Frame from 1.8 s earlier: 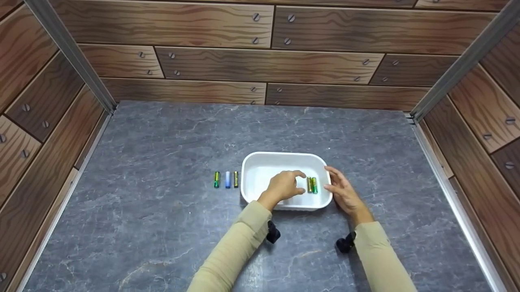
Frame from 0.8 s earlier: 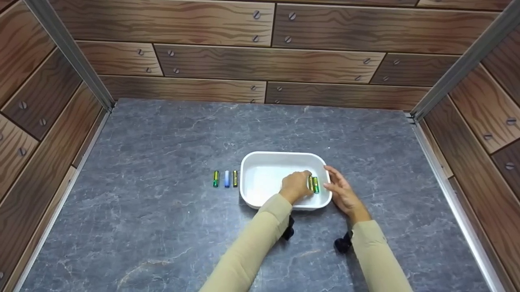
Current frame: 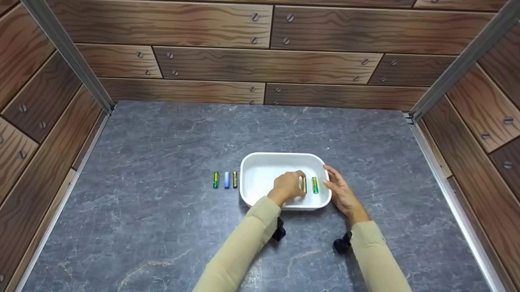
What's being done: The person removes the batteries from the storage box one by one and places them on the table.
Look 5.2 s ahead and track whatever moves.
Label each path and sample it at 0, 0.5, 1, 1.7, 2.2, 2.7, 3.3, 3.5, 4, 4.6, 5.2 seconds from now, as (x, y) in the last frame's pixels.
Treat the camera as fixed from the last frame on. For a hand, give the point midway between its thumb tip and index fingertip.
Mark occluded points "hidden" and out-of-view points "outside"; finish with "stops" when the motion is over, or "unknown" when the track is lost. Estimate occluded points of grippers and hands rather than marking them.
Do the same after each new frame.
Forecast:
black and gold battery: (305, 185) (298, 180) (286, 176) (266, 172) (251, 174) (236, 174) (224, 178) (218, 178) (207, 180) stops
left hand: (310, 189) (304, 184) (294, 180) (275, 177) (261, 177) (247, 178) (233, 181) (228, 182) (217, 184) stops

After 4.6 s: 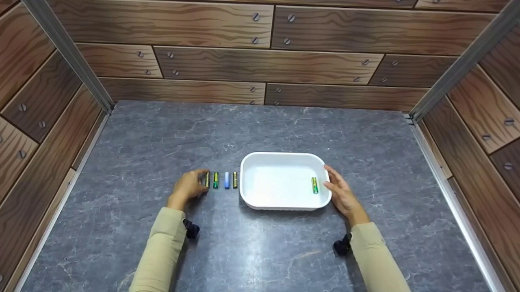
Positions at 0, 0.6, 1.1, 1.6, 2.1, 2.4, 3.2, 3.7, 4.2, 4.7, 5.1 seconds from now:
left hand: (217, 183) (219, 180) (227, 173) (243, 174) (258, 177) (269, 178) (298, 185) (311, 189) (317, 189) stops

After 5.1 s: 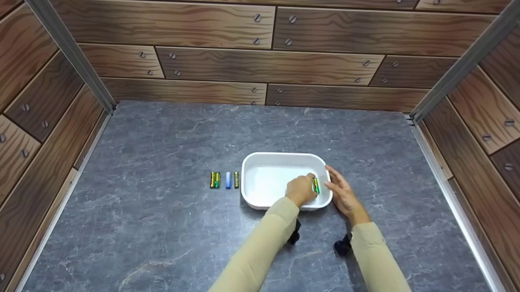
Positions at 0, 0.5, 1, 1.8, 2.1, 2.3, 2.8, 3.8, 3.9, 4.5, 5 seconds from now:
green and yellow battery: (315, 186) (313, 183) (307, 180) (296, 180) (287, 181) (281, 180) (266, 179) (244, 181) (242, 181) (223, 179) (214, 182)
left hand: (320, 189) (317, 188) (312, 183) (303, 185) (294, 185) (288, 185) (274, 183) (252, 184) (251, 184) (233, 183) (224, 185)

